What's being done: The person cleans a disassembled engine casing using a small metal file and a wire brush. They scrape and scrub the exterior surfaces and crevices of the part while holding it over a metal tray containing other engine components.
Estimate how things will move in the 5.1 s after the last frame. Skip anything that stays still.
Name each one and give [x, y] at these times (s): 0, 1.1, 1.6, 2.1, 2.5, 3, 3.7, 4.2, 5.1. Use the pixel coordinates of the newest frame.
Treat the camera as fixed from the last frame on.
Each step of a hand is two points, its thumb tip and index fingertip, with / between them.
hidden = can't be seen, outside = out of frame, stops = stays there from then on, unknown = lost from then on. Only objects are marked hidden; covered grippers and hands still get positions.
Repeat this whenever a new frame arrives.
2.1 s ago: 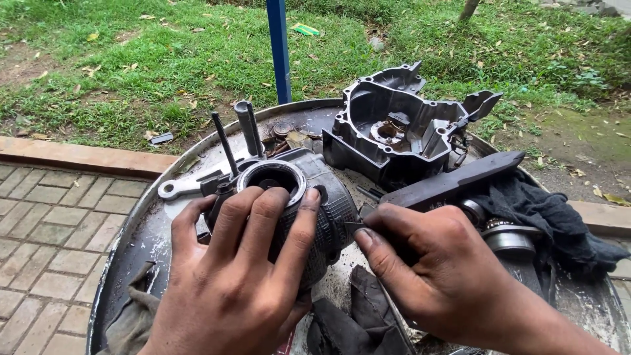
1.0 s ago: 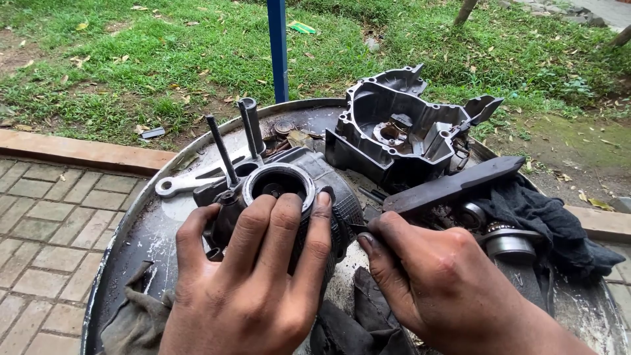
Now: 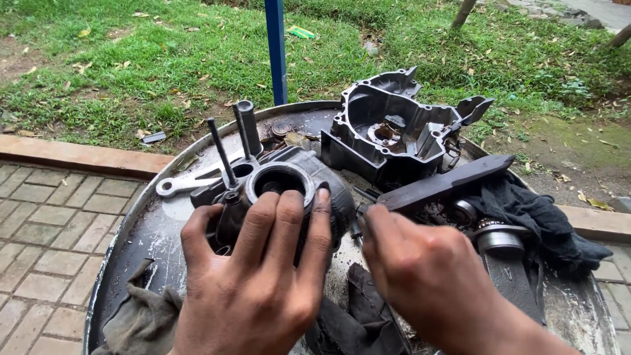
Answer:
right hand: [367, 232]/[378, 244] [365, 249]/[381, 256] [365, 246]/[379, 255] [364, 250]/[379, 256] [366, 244]/[381, 252] [363, 251]/[374, 255] [367, 249]/[381, 255] [365, 248]/[379, 257] [373, 244]/[376, 241]

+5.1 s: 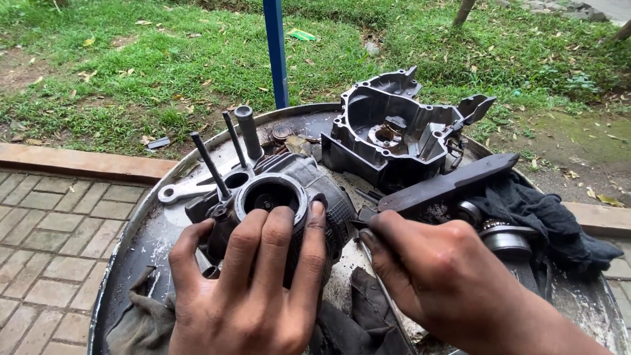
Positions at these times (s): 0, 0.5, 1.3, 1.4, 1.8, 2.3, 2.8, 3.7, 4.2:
right hand: [372, 250]/[375, 246] [364, 257]/[379, 266] [363, 255]/[374, 262] [363, 255]/[374, 262] [365, 255]/[372, 261] [355, 241]/[352, 240] [356, 244]/[361, 249] [362, 253]/[360, 249] [367, 246]/[369, 240]

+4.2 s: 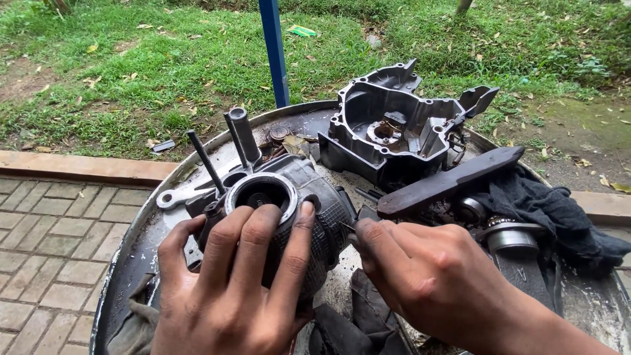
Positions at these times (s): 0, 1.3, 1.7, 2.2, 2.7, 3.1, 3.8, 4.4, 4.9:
textured metal engine casing (cylinder head): [280, 224] [277, 224] [278, 225] [264, 221] [267, 231] [274, 273] [270, 275] stops
small flat metal file: [349, 228] [342, 236] [345, 254] [349, 257] [343, 238] [345, 264] [332, 281] [331, 303] [334, 297]
left hand: [283, 249]/[307, 205] [308, 289]/[293, 197] [310, 295]/[283, 193] [302, 283]/[263, 178] [258, 284]/[254, 173] [257, 325]/[283, 213] [262, 327]/[277, 214] stops
right hand: [364, 250]/[366, 243] [351, 263]/[357, 264] [353, 275]/[369, 273] [363, 275]/[366, 267] [362, 249]/[348, 237] [358, 274]/[362, 273] [349, 284]/[365, 291] [342, 307]/[350, 302] [354, 300]/[359, 293]

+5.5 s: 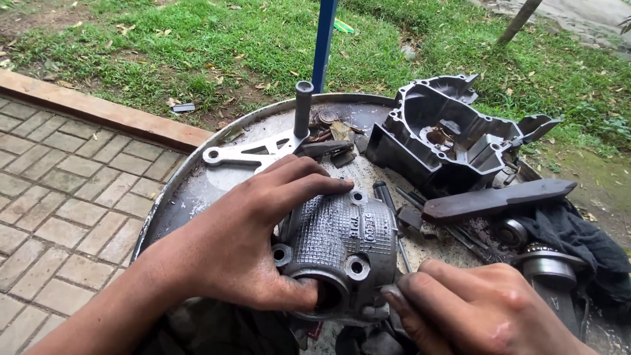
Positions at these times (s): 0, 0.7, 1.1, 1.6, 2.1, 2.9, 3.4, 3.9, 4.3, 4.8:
textured metal engine casing (cylinder head): [335, 250] [339, 249] [341, 254] [332, 263] [332, 263] [335, 257] [332, 250] [339, 255] [344, 250] [351, 242]
small flat metal file: [386, 289] [437, 304] [460, 310] stops
wooden-handled wire brush: [500, 199] [500, 199] [496, 203] [509, 211] [481, 231] [492, 184] [457, 247] [447, 265] [455, 250] [456, 273]
left hand: [321, 296]/[353, 191] [319, 298]/[354, 192] [316, 298]/[354, 193] [311, 306]/[349, 196] [309, 304]/[351, 196] [309, 300]/[353, 200] [315, 296]/[346, 201] [326, 301]/[345, 202] [340, 297]/[342, 196] [352, 292]/[346, 192]
right hand: [395, 297]/[414, 307] [452, 252]/[497, 276] [478, 240]/[481, 196] [498, 239]/[477, 191] [610, 268]/[429, 214] [396, 206]/[424, 230] [375, 274]/[423, 287] [423, 256]/[432, 277] [453, 223]/[476, 254] [405, 275]/[436, 311]

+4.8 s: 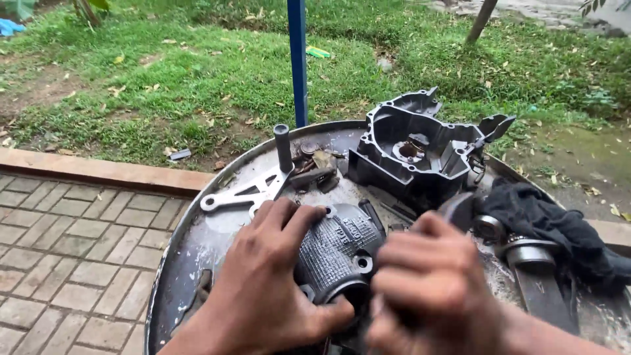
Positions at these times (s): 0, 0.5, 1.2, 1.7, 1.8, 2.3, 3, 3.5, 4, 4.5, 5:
wooden-handled wire brush: [424, 271] [433, 258] [436, 250] [431, 248] [455, 227] [450, 224] [436, 257] [434, 253] [441, 248] [443, 250] [439, 245]
left hand: [345, 303]/[326, 215] [348, 307]/[328, 212] [341, 308]/[323, 221] [348, 317]/[325, 220] [356, 317]/[324, 218] [353, 316]/[323, 218] [362, 318]/[324, 221] [368, 322]/[318, 224] [371, 321]/[318, 219] [369, 327]/[320, 224] [371, 330]/[317, 226]
right hand: [381, 280]/[411, 306] [387, 272]/[426, 294] [409, 250]/[433, 280] [406, 278]/[429, 283] [439, 207]/[448, 220] [437, 207]/[454, 227] [411, 255]/[437, 271] [407, 289]/[431, 293] [423, 258]/[461, 282] [425, 253]/[452, 265] [418, 282]/[444, 289]

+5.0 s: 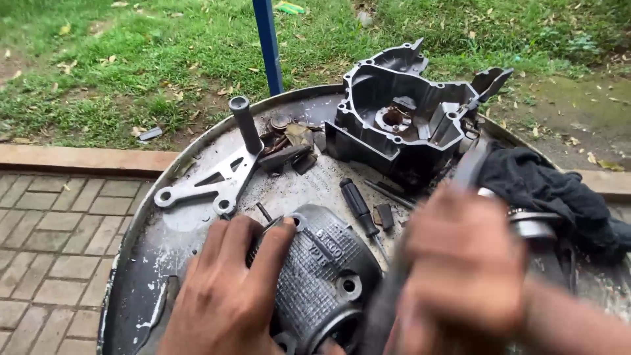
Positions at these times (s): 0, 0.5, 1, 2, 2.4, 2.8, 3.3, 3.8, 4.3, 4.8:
textured metal engine casing (cylinder head): [314, 276] [315, 278] [312, 271] [321, 282] [322, 280] [317, 278] [317, 278] [329, 284] [331, 258] [325, 258]
wooden-handled wire brush: [434, 251] [427, 273] [429, 271] [487, 221] [453, 263] [447, 275] [450, 280] [508, 239] [478, 230] [496, 220]
left hand: [357, 344]/[289, 224] [352, 342]/[289, 224] [356, 337]/[287, 225] [341, 322]/[293, 231] [341, 344]/[295, 231] [346, 347]/[291, 224] [350, 351]/[291, 228] [326, 343]/[324, 230] [316, 323]/[343, 199] [319, 303]/[337, 190]
right hand: [410, 306]/[442, 303] [384, 342]/[436, 352] [385, 335]/[428, 322] [456, 195]/[484, 219] [416, 263]/[453, 290] [380, 334]/[423, 336] [417, 290]/[459, 314] [459, 200]/[496, 229] [422, 215]/[461, 234] [433, 227]/[430, 204]

